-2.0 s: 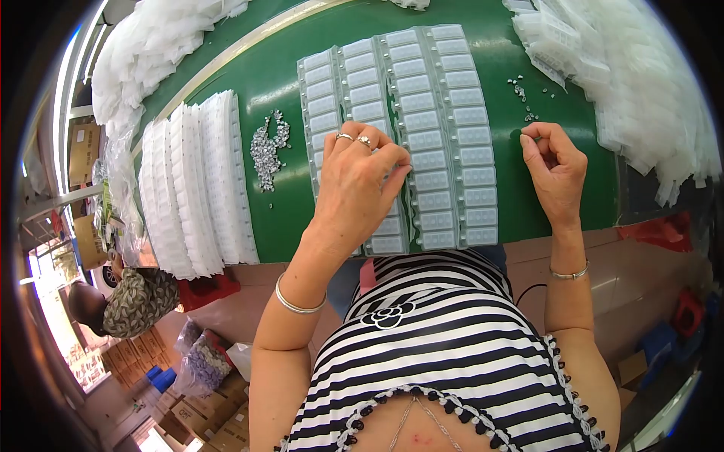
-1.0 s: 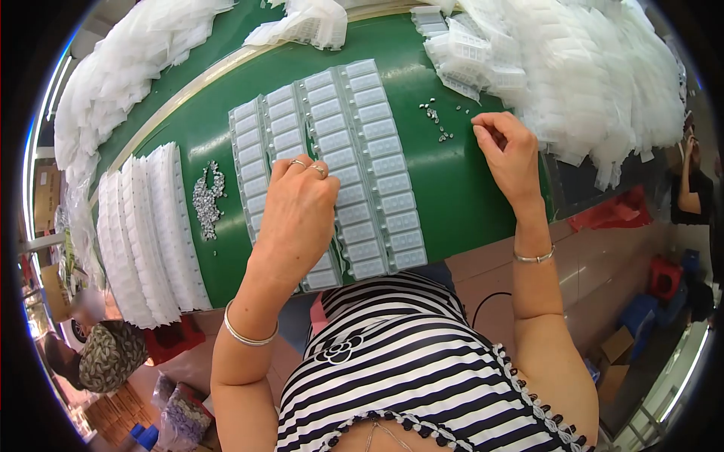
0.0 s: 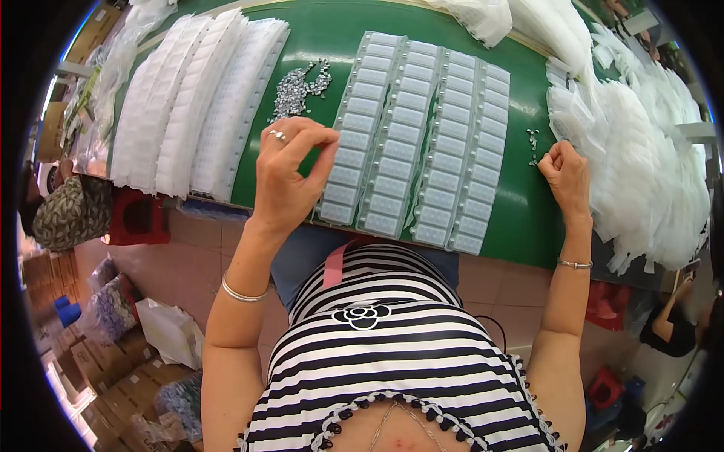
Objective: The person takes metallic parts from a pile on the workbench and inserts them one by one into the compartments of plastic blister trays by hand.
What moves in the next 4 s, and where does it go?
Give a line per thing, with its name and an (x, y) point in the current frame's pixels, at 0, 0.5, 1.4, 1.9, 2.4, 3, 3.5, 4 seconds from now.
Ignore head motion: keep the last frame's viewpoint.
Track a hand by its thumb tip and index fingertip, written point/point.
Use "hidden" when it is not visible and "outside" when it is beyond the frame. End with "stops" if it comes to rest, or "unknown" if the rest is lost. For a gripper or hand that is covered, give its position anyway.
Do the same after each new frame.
small silver metal part: hidden hidden (513, 177) (512, 180) (436, 175) (428, 175) stops
left hand: (330, 150)/(335, 141) (300, 149)/(303, 140) (298, 150)/(301, 140) stops
right hand: (547, 158)/(551, 163) (523, 184)/(529, 187) (517, 181)/(516, 184) (516, 187)/(516, 186) (444, 182)/(443, 177) (436, 183)/(432, 178) stops

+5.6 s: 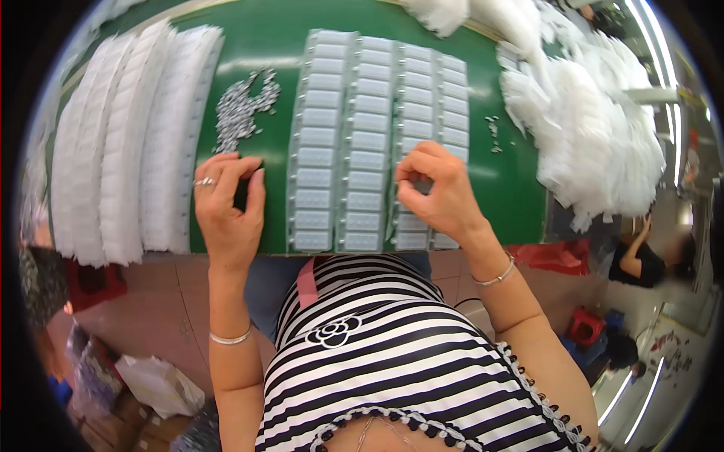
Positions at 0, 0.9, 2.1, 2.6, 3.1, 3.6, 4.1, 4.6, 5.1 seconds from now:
small silver metal part: hidden (490, 145) (402, 199) (393, 203) (392, 200) (408, 198) (395, 205) (402, 197) (398, 202)
right hand: (405, 183)/(402, 182) (494, 150)/(492, 153) (411, 206)/(407, 197) (405, 205)/(396, 196) (404, 204)/(388, 195) (418, 205)/(410, 197) (404, 206)/(404, 206) stops

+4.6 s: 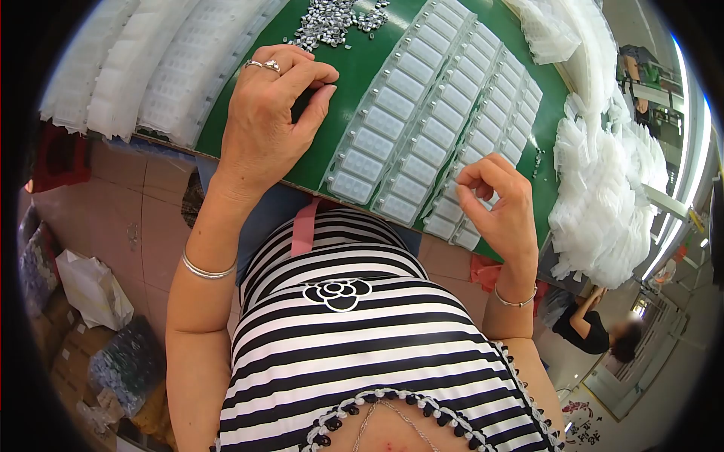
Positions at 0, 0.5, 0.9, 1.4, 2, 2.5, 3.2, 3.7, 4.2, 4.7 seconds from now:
translucent white plastic blister strip: (568, 144) (568, 144) (568, 144) (568, 144) (568, 144) (556, 160) stops
small silver metal part: hidden hidden hidden hidden hidden (514, 193) (512, 195) (509, 195) (469, 206) (438, 204)
right hand: (461, 194)/(463, 194) (453, 193)/(457, 190) (455, 189)/(454, 186) (549, 191)/(548, 189) (547, 185)/(548, 187) (518, 200)/(520, 201) (515, 202)/(516, 204) (511, 203)/(512, 205) (474, 212)/(478, 210) (444, 212)/(447, 212)

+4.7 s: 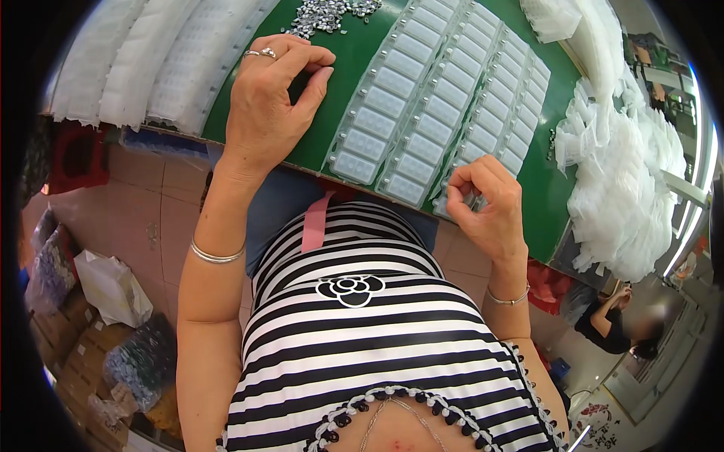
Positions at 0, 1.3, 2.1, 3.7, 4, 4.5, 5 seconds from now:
right hand: (455, 194)/(458, 193) (455, 194)/(455, 191) (475, 189)/(476, 184) (545, 178)/(547, 176) (542, 177)/(543, 177) (540, 179)/(542, 179) (539, 173)/(540, 171)

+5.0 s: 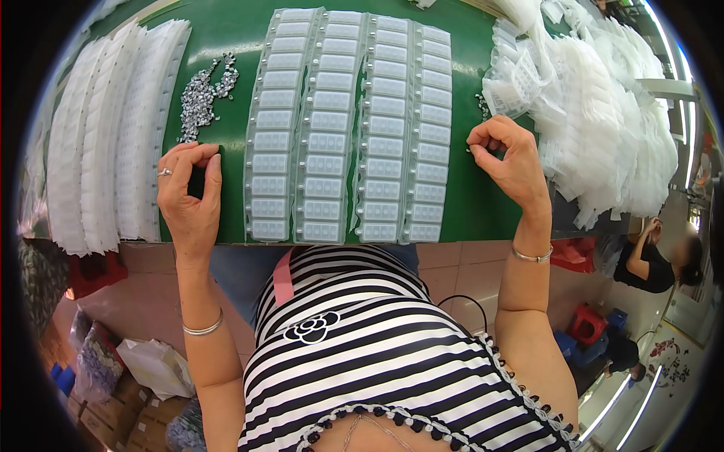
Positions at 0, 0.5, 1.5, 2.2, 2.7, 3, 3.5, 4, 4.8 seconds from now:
small silver metal part: (467, 149) (468, 150) (409, 175) (383, 204) (380, 208) (378, 209) (369, 230) (325, 252) (317, 249)
right hand: (476, 149)/(475, 147) (477, 156)/(476, 154) (442, 178)/(440, 172) (417, 200)/(415, 202) (417, 208)/(414, 208) (412, 205)/(410, 206) (409, 227)/(409, 222) (375, 235)/(372, 240) (370, 234)/(363, 236)

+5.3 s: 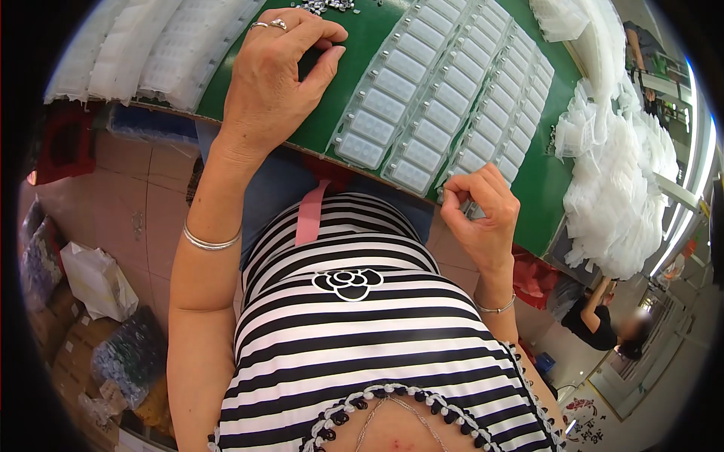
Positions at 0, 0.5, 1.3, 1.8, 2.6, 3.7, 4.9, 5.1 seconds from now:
right hand: (451, 197)/(449, 197) (452, 194)/(451, 193) (448, 200)/(449, 198) (446, 198)/(446, 197) (555, 151)/(558, 146) (561, 156)/(565, 152) (592, 165)/(592, 164) (592, 165)/(592, 164)

